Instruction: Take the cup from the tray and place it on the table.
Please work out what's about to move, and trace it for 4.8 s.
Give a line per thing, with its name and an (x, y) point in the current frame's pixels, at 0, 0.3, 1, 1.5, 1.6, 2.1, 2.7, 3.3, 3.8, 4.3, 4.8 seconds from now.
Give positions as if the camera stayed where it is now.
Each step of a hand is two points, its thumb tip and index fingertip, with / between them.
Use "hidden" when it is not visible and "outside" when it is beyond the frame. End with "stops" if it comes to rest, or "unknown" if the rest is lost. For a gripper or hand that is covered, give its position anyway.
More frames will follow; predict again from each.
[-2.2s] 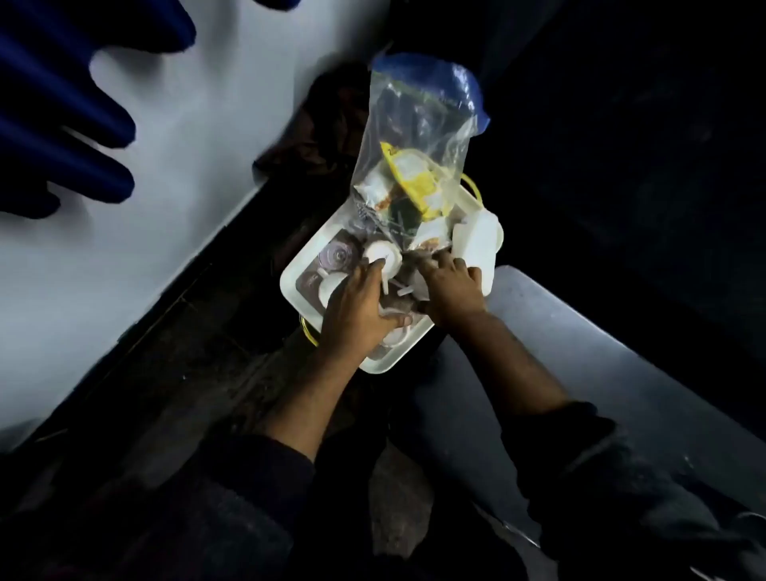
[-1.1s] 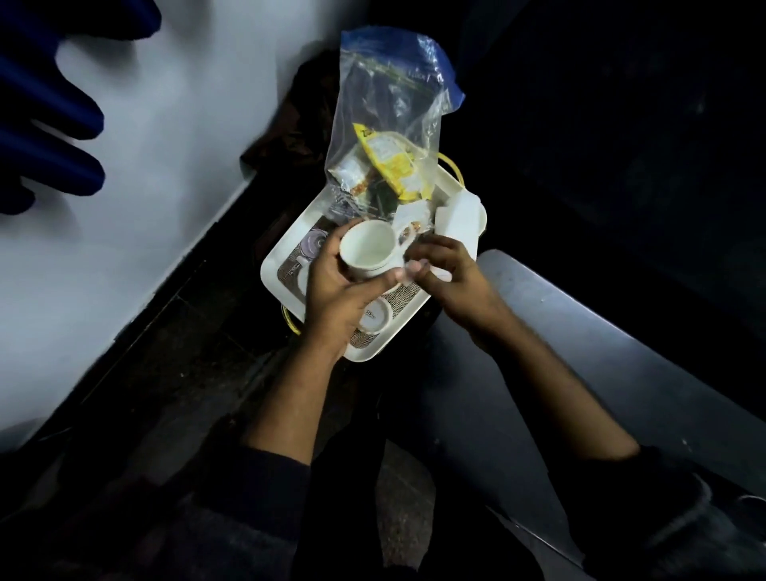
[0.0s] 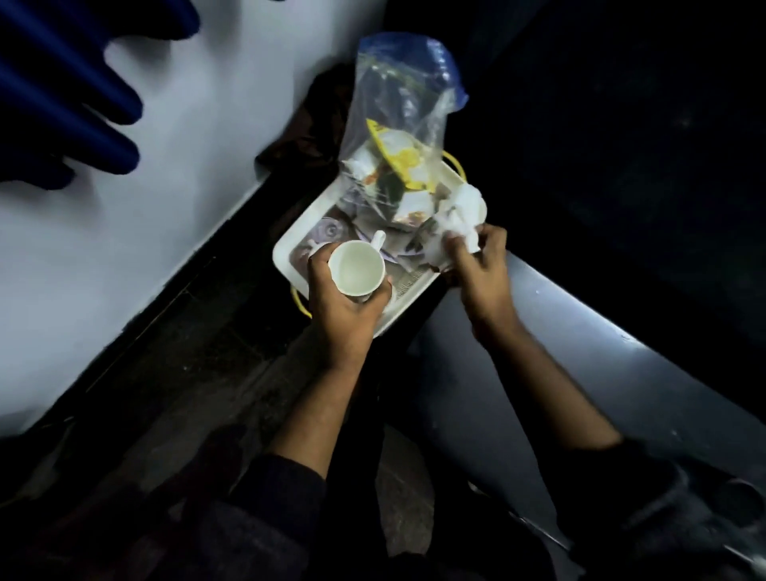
plain white mug: (357, 270) (507, 316) (579, 419) (533, 406) (526, 404) (518, 401) stops
white teacup with gold pattern: (448, 243) (604, 314) (650, 463) (607, 411) (603, 400) (582, 391) (588, 393) stops
plain white mug: (323, 260) (323, 260) (323, 260) (323, 260) (323, 260) (323, 260) (323, 260) (323, 260) (330, 261) (347, 268) (535, 353)
white teacup with gold pattern: (377, 296) (377, 296) (377, 296) (377, 296) (377, 296) (377, 296) (377, 296) (377, 296) (366, 295) (466, 295) (610, 407)
left hand: (390, 279)/(341, 250) (544, 340)/(502, 294) (599, 452)/(582, 403) (536, 429)/(540, 391) (529, 426)/(533, 388) (519, 425)/(524, 385) (531, 396)/(507, 354) (358, 313)/(350, 284) (338, 293)/(337, 242) (367, 288)/(330, 254) (548, 357)/(519, 356)
right hand: (452, 232)/(464, 232) (619, 324)/(631, 285) (658, 469)/(676, 440) (598, 410)/(612, 396) (593, 401)/(614, 390) (569, 388)/(600, 387) (583, 367)/(601, 363) (384, 309)/(401, 281) (365, 312)/(362, 276) (465, 272)/(470, 281) (605, 404)/(622, 383)

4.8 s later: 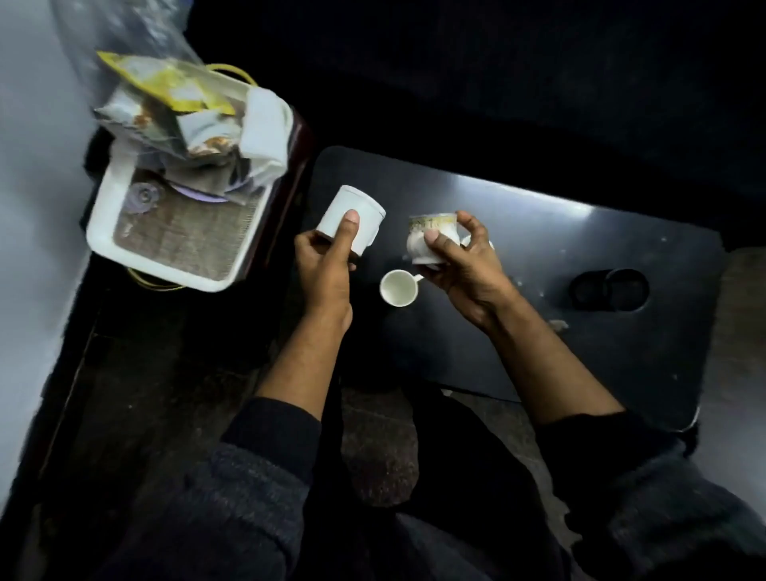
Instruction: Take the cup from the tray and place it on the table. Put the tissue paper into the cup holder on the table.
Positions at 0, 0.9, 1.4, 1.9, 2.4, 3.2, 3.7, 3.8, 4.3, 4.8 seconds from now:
plain white mug: (352, 219) (419, 223) (401, 224) (405, 234) (413, 231) (414, 233) (405, 227) stops
white teacup with gold pattern: (433, 238) (491, 260) (470, 244) (467, 267) (468, 300) (453, 308) stops
left hand: (353, 215)/(337, 229) (437, 249)/(418, 210) (399, 252)/(403, 207) (391, 249)/(414, 220) (423, 256)/(412, 211) (414, 248)/(431, 198) (342, 221)/(340, 160) (304, 224)/(293, 162) (149, 205)/(118, 150) (203, 188)/(177, 138)
right hand: (425, 237)/(450, 215) (468, 270)/(511, 246) (466, 249)/(475, 214) (451, 283)/(464, 258) (456, 311)/(471, 288) (450, 334)/(463, 282) (383, 239)/(389, 204) (343, 225)/(344, 192) (209, 174)/(207, 157) (257, 175)/(264, 154)

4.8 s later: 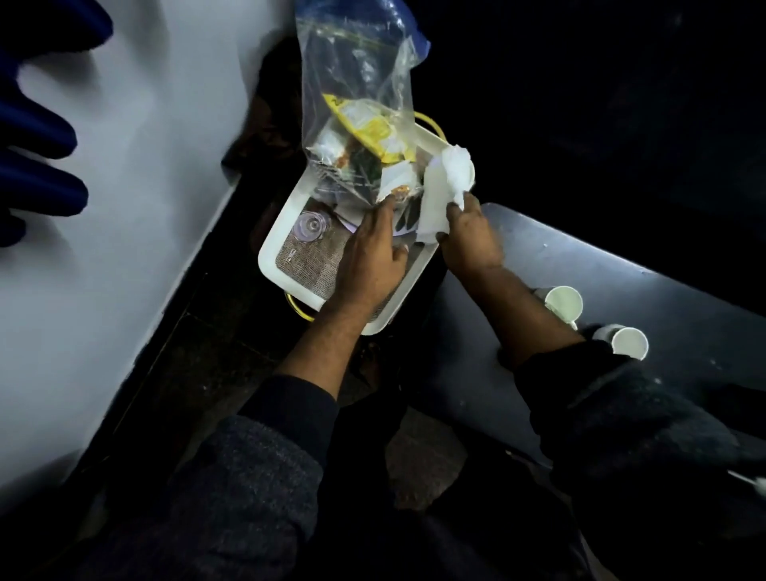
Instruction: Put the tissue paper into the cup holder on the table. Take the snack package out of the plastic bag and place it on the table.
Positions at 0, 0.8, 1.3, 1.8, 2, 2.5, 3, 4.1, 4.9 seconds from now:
white tissue paper: (445, 189) (708, 331) outside outside outside outside outside outside outside
left hand: (404, 248)/(392, 196) (724, 372)/(701, 342) outside outside outside outside outside outside (452, 401)/(461, 390)
right hand: (441, 235)/(450, 214) outside outside outside outside outside outside outside (546, 447)/(554, 391)

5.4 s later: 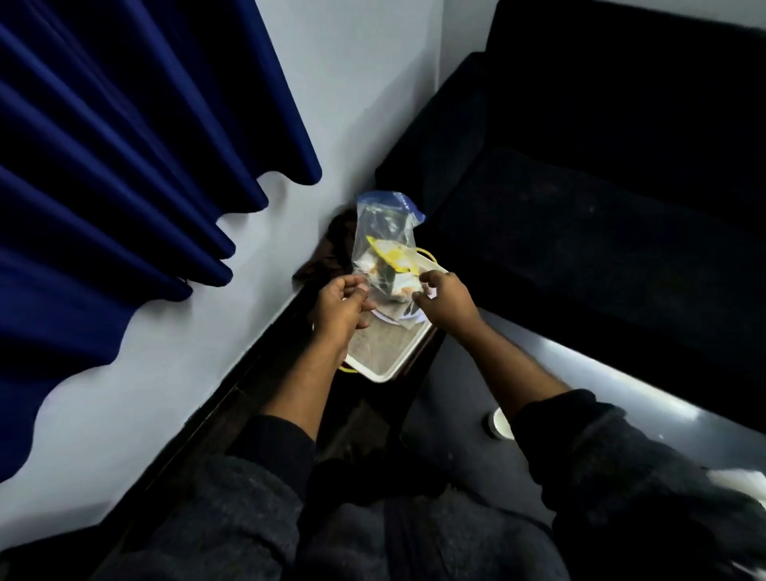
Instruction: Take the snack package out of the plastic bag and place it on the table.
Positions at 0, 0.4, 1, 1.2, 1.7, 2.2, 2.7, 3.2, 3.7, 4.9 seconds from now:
clear zip bag with blue top: (388, 246) (390, 250) (395, 259) (401, 238) (408, 295) (458, 315) (507, 367) (595, 342) (659, 407) (565, 390)
yellow soya chunks packet: (393, 254) (391, 257) (392, 262) (387, 262) (398, 301) (454, 343) (579, 351) (762, 370) (736, 331) (629, 335)
left hand: (363, 287)/(365, 279) (341, 239)/(341, 232) (342, 211)/(345, 216) (356, 179)/(359, 203) (390, 237)/(401, 239) (446, 278)/(459, 281) (504, 333)/(511, 352) (670, 332)/(686, 341) outside/(753, 354) (619, 320)/(629, 321)
right hand: (415, 297)/(423, 282) (386, 223)/(399, 212) (377, 207)/(382, 204) (367, 215)/(370, 216) (418, 263)/(407, 277) (460, 345)/(465, 299) (638, 405)/(634, 379) outside outside (705, 333)/(717, 329)

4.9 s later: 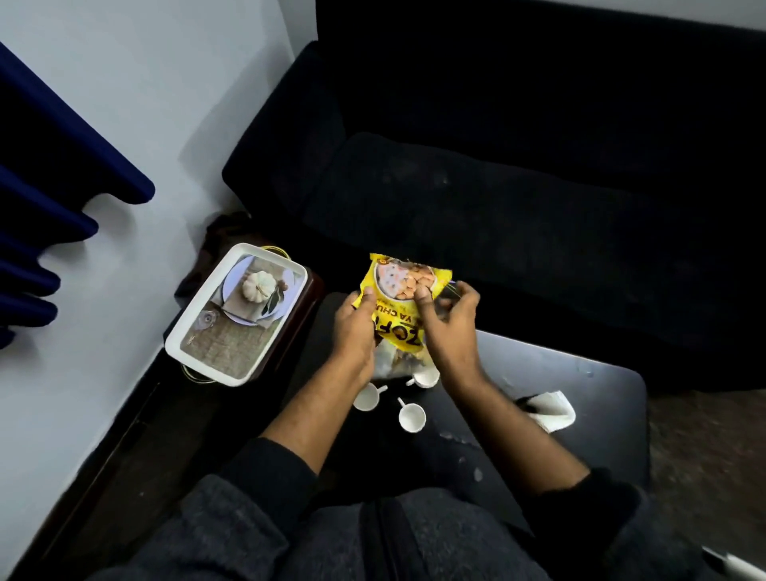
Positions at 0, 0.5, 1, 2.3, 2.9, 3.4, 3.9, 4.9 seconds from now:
clear zip bag with blue top: (401, 357) (334, 278) (331, 275) (345, 312) (352, 297) (411, 266) (415, 289) (427, 285)
yellow soya chunks packet: (400, 300) (430, 264) (414, 319) (419, 339) stops
green snack packet: hidden (348, 304) hidden hidden (405, 292) (490, 339) (465, 365) (461, 353)
brown and orange mixture packet: hidden (319, 314) (317, 284) hidden (339, 320) (393, 281) (399, 311) (401, 311)
left hand: (371, 290)/(385, 288) (316, 271)/(307, 266) (305, 281)/(303, 275) (313, 278)/(321, 294) (329, 264)/(339, 276) (382, 255)/(390, 265) (387, 266)/(395, 272) (390, 264)/(399, 273)
right hand: (419, 289)/(448, 282) (433, 268)/(439, 272) (418, 332)/(423, 323) (338, 321)/(340, 312) (417, 299)/(425, 295) (493, 350)/(494, 355) (483, 353)/(479, 348) (488, 303)/(480, 294)

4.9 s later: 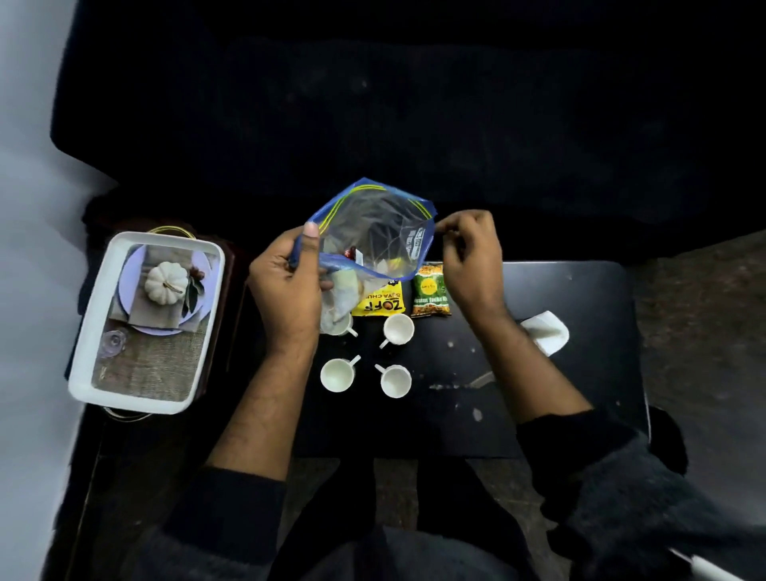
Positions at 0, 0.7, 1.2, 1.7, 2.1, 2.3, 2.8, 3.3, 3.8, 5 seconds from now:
clear zip bag with blue top: (367, 242) (439, 278) (415, 290) (394, 269) (519, 194) (538, 140) (419, 123) (373, 138) (408, 180) (374, 205)
brown and orange mixture packet: (342, 287) (387, 295) (432, 303) (535, 229) (459, 227) (424, 259) (448, 233) (512, 253) (480, 292) (485, 292)
left hand: (307, 224)/(324, 234) (378, 203)/(403, 228) (346, 211)/(354, 253) (337, 254)/(331, 237) (422, 259)/(452, 234) (385, 220)/(457, 227) (401, 208)/(423, 189) (393, 206)/(365, 166) (400, 236)/(383, 202) (363, 258)/(349, 230)
right hand: (454, 239)/(441, 230) (382, 286)/(366, 250) (460, 264)/(461, 258) (583, 126)/(575, 130) (460, 265)/(457, 238) (508, 229)/(479, 187) (466, 240)/(457, 218) (515, 264)/(531, 244) (489, 306)/(507, 291) (429, 296)/(443, 305)

